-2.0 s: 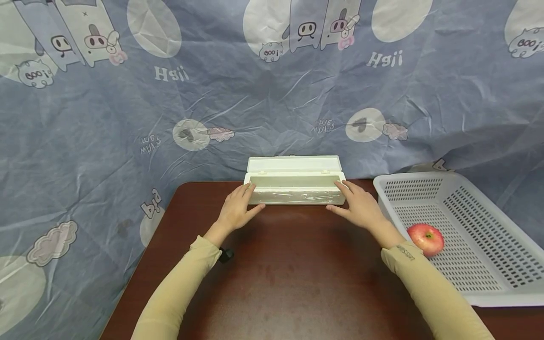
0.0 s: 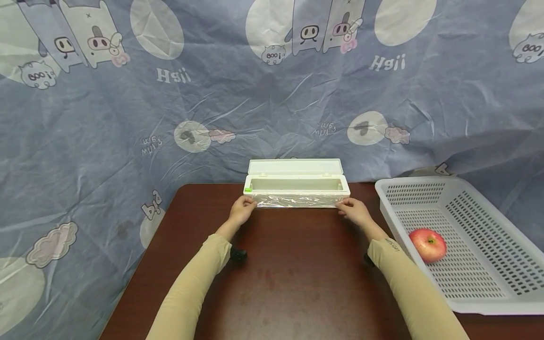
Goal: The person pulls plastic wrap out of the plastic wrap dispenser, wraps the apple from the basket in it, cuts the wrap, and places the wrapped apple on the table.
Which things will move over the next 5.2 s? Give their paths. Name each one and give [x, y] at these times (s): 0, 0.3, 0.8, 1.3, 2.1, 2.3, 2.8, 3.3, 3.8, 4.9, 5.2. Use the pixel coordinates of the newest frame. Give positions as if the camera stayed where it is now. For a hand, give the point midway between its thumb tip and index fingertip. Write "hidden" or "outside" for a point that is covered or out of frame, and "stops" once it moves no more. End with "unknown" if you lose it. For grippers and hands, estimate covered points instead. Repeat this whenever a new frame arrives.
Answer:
clear plastic wrap: [296, 200] [296, 200] [297, 195] [296, 190] [296, 186] [296, 185] [296, 184] [296, 182] [297, 180] [296, 176] [297, 175]
left hand: [260, 203] [260, 201] [260, 194] [260, 187] [259, 180] [259, 178] [258, 175] [258, 172] [257, 168] [256, 161] [256, 160]
right hand: [344, 205] [344, 203] [344, 197] [346, 189] [346, 181] [347, 179] [347, 176] [348, 173] [349, 169] [350, 162] [351, 161]

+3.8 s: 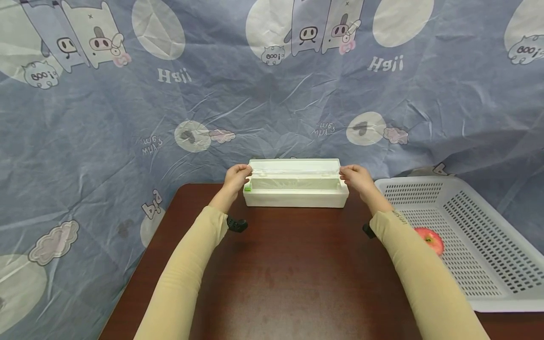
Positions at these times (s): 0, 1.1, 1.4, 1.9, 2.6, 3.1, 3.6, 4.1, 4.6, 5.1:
clear plastic wrap: [296, 179] [296, 175] [296, 174] [296, 173] [296, 172] [296, 166] [297, 160] [296, 155] [296, 152] [296, 142]
left hand: [257, 167] [256, 161] [256, 160] [256, 158] [256, 155] [254, 144] [252, 131] [251, 126] [250, 118] [246, 101]
right hand: [348, 168] [349, 161] [350, 160] [349, 159] [350, 156] [351, 143] [353, 130] [356, 125] [358, 118] [363, 100]

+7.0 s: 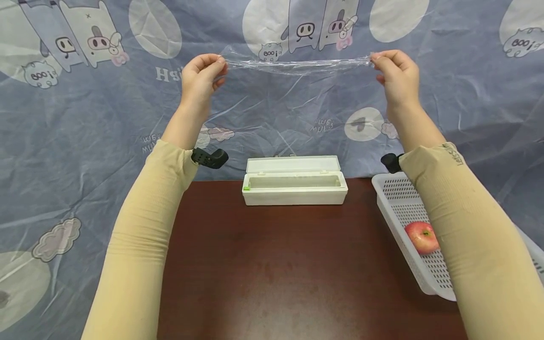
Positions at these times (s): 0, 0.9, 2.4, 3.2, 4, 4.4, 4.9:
clear plastic wrap: [297, 116] [295, 126] [297, 172] [296, 208] [298, 230] [298, 236] [298, 243]
left hand: [230, 60] [216, 74] [214, 173] [211, 223] [219, 251] [223, 258] [226, 276]
right hand: [380, 56] [385, 77] [408, 161] [401, 217] [392, 252] [389, 262] [386, 283]

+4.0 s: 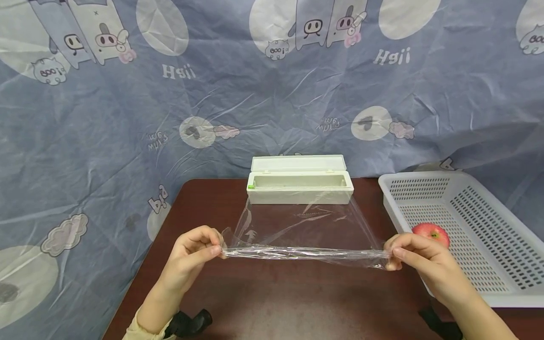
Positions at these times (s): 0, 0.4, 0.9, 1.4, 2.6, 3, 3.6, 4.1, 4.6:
clear plastic wrap: [303, 230] [303, 236] [303, 243] [303, 250] [305, 255] stops
left hand: [224, 249] [228, 257] [230, 275] [237, 290] [257, 311] [257, 317] stops
right hand: [400, 254] [396, 264] [392, 285] [386, 294] [377, 314] [378, 323] stops

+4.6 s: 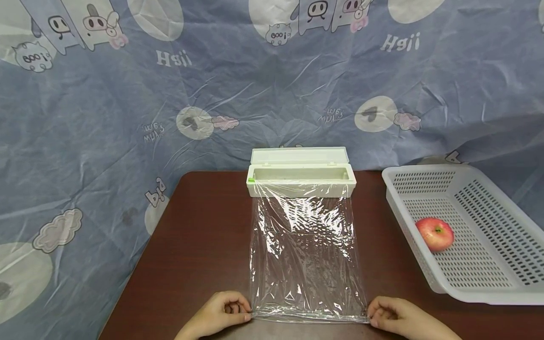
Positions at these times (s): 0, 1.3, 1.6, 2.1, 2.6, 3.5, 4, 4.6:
right hand: [380, 321] [394, 305] [412, 291] [467, 248] [466, 209] [448, 215] [442, 222] [442, 226]

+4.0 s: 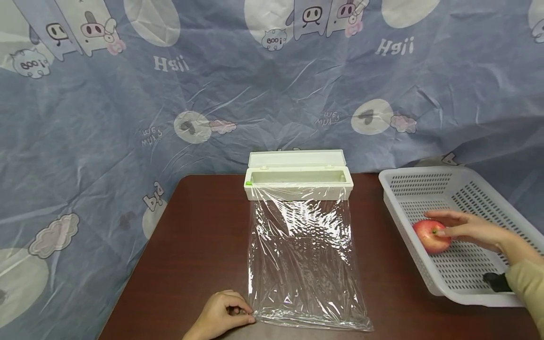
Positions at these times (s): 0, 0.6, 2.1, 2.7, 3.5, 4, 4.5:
red apple: [432, 237] [432, 237] [436, 225] [439, 214] [420, 214] [390, 223] [360, 240]
right hand: [439, 224] [439, 227] [445, 222] [450, 211] [430, 211] [398, 220] [368, 238]

